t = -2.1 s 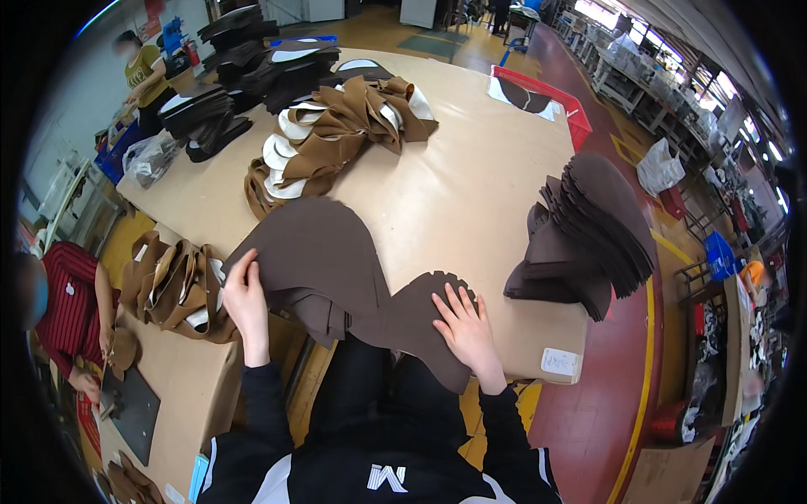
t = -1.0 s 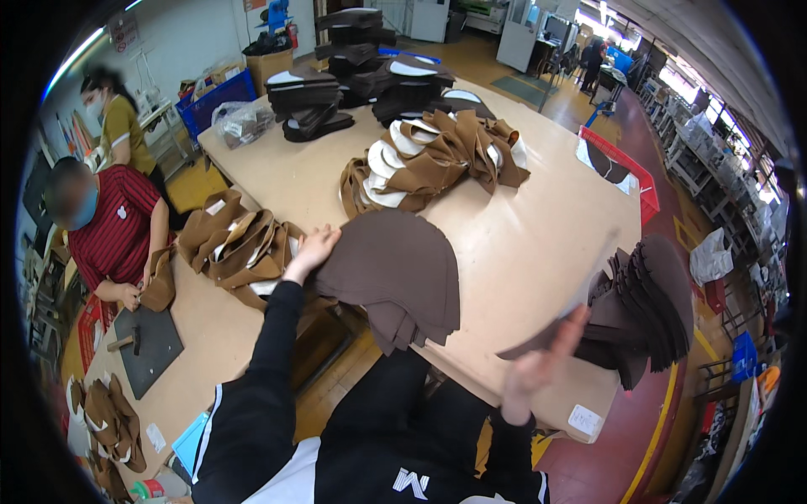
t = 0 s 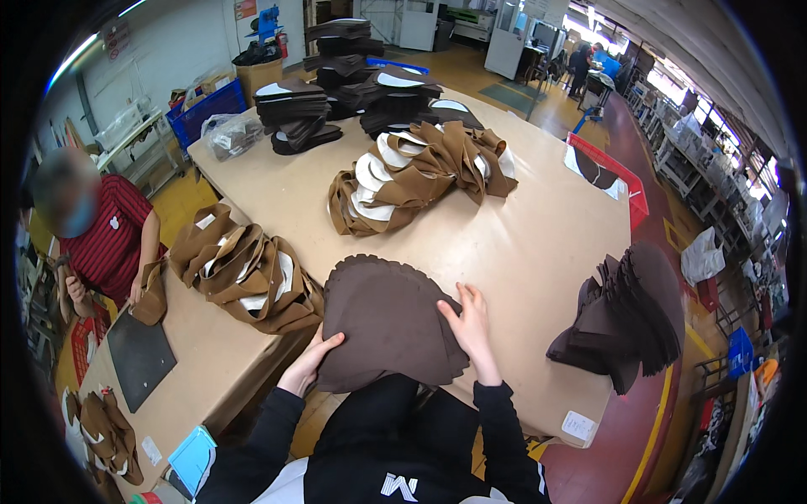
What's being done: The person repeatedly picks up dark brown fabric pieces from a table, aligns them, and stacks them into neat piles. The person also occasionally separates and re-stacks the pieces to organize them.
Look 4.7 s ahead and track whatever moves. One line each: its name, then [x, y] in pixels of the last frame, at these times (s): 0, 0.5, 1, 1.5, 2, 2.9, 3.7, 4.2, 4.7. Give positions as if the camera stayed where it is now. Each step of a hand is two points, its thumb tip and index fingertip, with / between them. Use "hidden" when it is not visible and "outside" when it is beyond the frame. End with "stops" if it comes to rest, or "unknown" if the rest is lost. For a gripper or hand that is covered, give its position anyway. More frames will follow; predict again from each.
stack of dark brown fabric pieces: [388, 323] [411, 339] [488, 313] [478, 331] [478, 349] [482, 325] [475, 332] [483, 319] [468, 324]
left hand: [341, 330]/[336, 318] [375, 380]/[371, 328] [418, 358]/[424, 297] [428, 351]/[434, 299] [406, 375]/[435, 338] [444, 349]/[442, 270] [447, 351]/[439, 264] [450, 355]/[453, 266] [440, 328]/[435, 283]
right hand: [435, 308]/[458, 286] [446, 365]/[474, 313] [507, 391]/[561, 336] [484, 398]/[534, 355] [491, 395]/[552, 339] [490, 367]/[550, 326] [477, 376]/[531, 342] [481, 361]/[554, 322] [476, 355]/[525, 326]

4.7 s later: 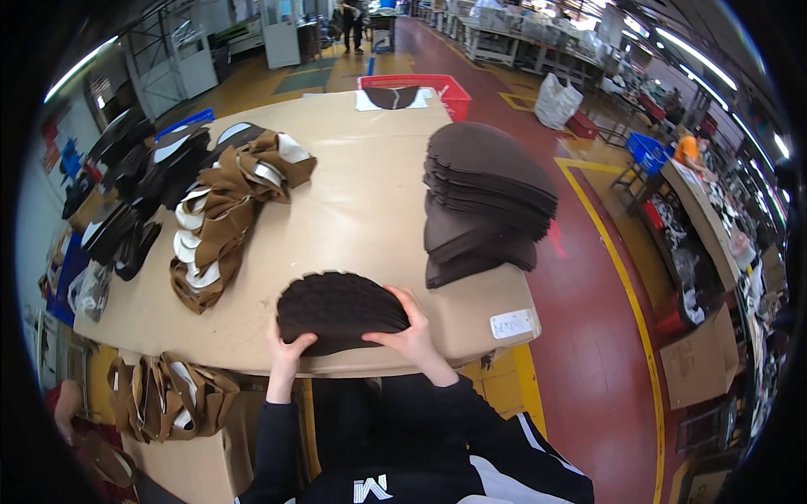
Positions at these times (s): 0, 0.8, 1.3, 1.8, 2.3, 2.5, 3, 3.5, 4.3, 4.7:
stack of dark brown fabric pieces: [340, 312] [351, 302] [352, 328] [348, 315] [351, 300] [356, 303] [354, 310] [353, 320] [355, 307] [354, 307]
left hand: [317, 334]/[290, 299] [341, 358]/[290, 280] [343, 370]/[308, 314] [335, 366]/[284, 285] [344, 348]/[313, 289] [345, 374]/[309, 299] [350, 362]/[305, 294] [359, 367]/[296, 314] [325, 308]/[310, 269] [328, 355]/[306, 277]
right hand: [363, 335]/[386, 281] [382, 346]/[415, 274] [384, 355]/[405, 294] [391, 347]/[411, 273] [390, 339]/[409, 281] [391, 339]/[423, 272] [398, 354]/[414, 277] [393, 343]/[421, 271] [396, 341]/[425, 268] [392, 336]/[425, 273]

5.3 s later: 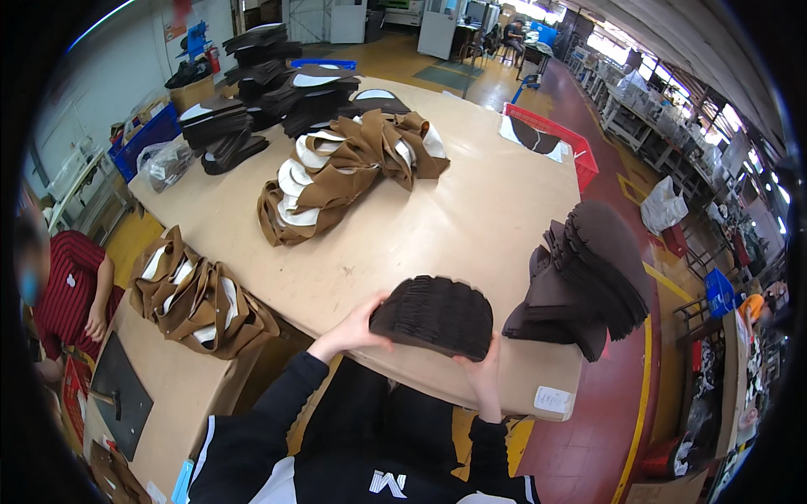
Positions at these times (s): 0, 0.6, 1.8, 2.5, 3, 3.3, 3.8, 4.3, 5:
stack of dark brown fabric pieces: [435, 318] [444, 274] [458, 260] [483, 243] stops
left hand: [397, 351]/[399, 301] [417, 266]/[408, 274] [403, 288]/[398, 241] [434, 265]/[435, 227] [385, 319]/[386, 299] [388, 321]/[389, 306] stops
right hand: [450, 354]/[485, 324] [479, 294]/[487, 293] [478, 319]/[495, 290] [457, 321]/[461, 308] [452, 323]/[456, 308] [500, 330]/[519, 315] [623, 313]/[664, 278] [633, 302]/[657, 268] [635, 287]/[642, 266]

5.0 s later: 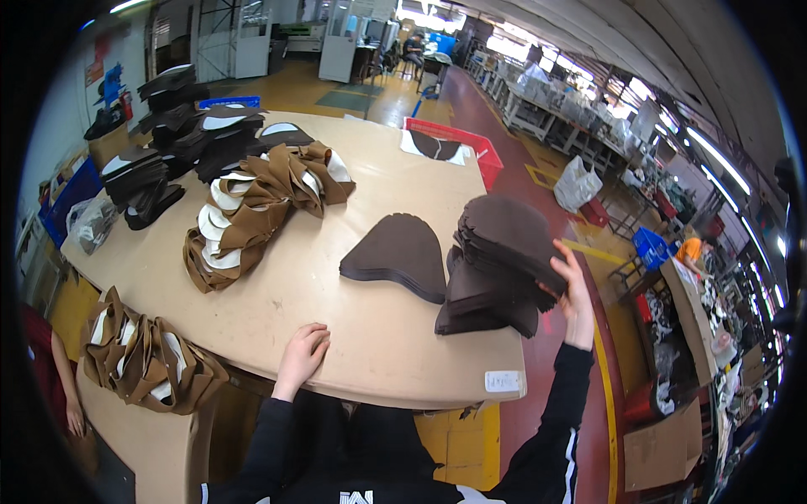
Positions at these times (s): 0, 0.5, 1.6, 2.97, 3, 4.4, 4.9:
stack of dark brown fabric pieces: [512, 237] [386, 355] [371, 370] [368, 374] [370, 373] [375, 368] [374, 366]
dark brown fabric piece: hidden [386, 348] [371, 363] [366, 368] [368, 367] [378, 364] [378, 362]
left hand: [327, 343]/[327, 334] [353, 364]/[339, 343] [340, 415]/[320, 356] [327, 421]/[302, 376] [329, 421]/[304, 375] [328, 388]/[318, 379] [331, 384]/[319, 377]
right hand: [551, 261]/[554, 242] [357, 409]/[363, 385] [425, 393]/[441, 356] [437, 402]/[439, 384] [432, 385]/[437, 369] [373, 355]/[380, 316] [391, 340]/[393, 308]

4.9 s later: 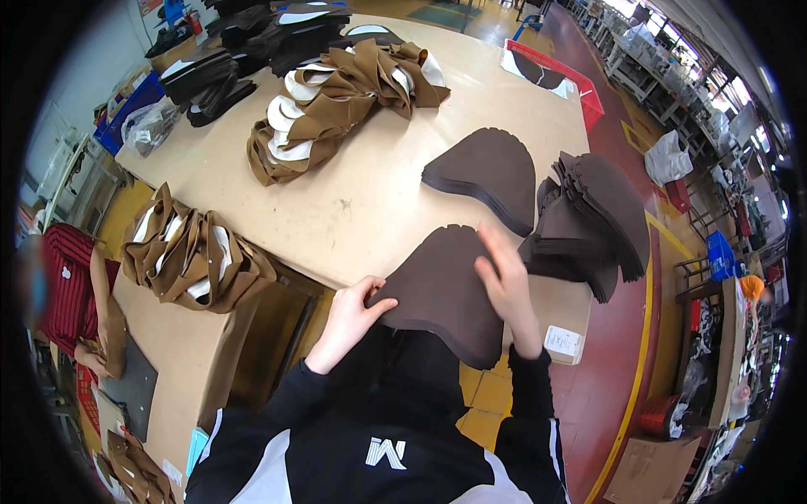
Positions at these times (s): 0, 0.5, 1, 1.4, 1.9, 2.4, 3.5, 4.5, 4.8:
dark brown fabric piece: [448, 287] [448, 280] [371, 247] [320, 222] [320, 222] hidden hidden hidden hidden
dark brown fabric piece: hidden hidden [445, 287] [445, 287] [445, 281] [323, 226] hidden hidden hidden
left hand: [391, 300]/[379, 290] [379, 297]/[378, 289] [299, 238]/[296, 230] [373, 293]/[364, 276] [383, 286]/[383, 269] [287, 248]/[279, 230] [296, 243]/[280, 219] [376, 284]/[380, 280] [364, 278]/[365, 267]
right hand: [469, 266]/[479, 231] [431, 373]/[414, 355] [459, 355]/[442, 322] [417, 304]/[423, 256] [450, 359]/[447, 314] [437, 277]/[453, 236] [431, 284]/[446, 240] [413, 309]/[431, 263] [418, 364]/[401, 332]

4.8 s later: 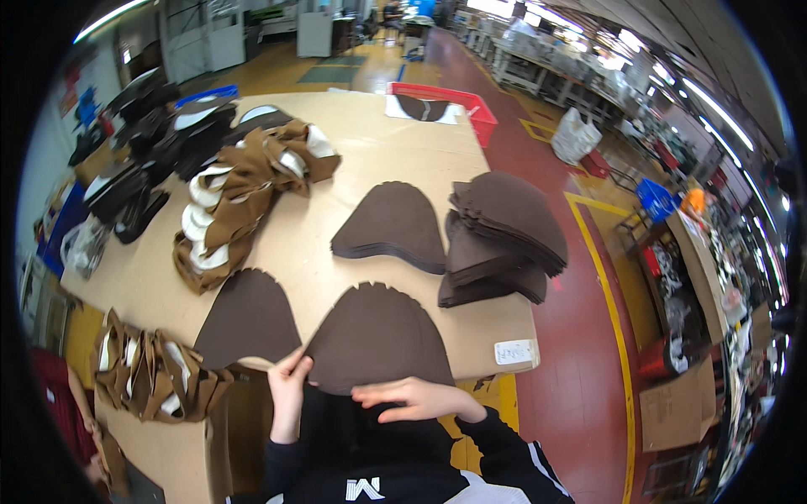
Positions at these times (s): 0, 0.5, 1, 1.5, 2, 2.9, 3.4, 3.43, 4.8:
dark brown fabric piece: [377, 339] [252, 317] [252, 317] hidden hidden hidden hidden hidden hidden
dark brown fabric piece: hidden [381, 345] [384, 341] [251, 321] [251, 321] [251, 321] hidden hidden hidden
dark brown fabric piece: hidden hidden hidden [380, 346] [380, 346] [387, 342] [253, 319] [253, 319] hidden
left hand: [309, 358]/[307, 348] [276, 366]/[269, 350] [334, 366]/[328, 353] [218, 352]/[196, 333] [325, 371]/[319, 361] [321, 364]/[316, 360] [227, 351]/[213, 335] [243, 357]/[231, 341] [318, 372]/[306, 356]
right hand: [381, 420]/[356, 398] [359, 370]/[352, 322] [396, 418]/[376, 382] [368, 337]/[369, 297] [398, 356]/[401, 314] [373, 443]/[345, 420] [358, 362]/[351, 321] [357, 377]/[346, 337] [379, 431]/[355, 409]

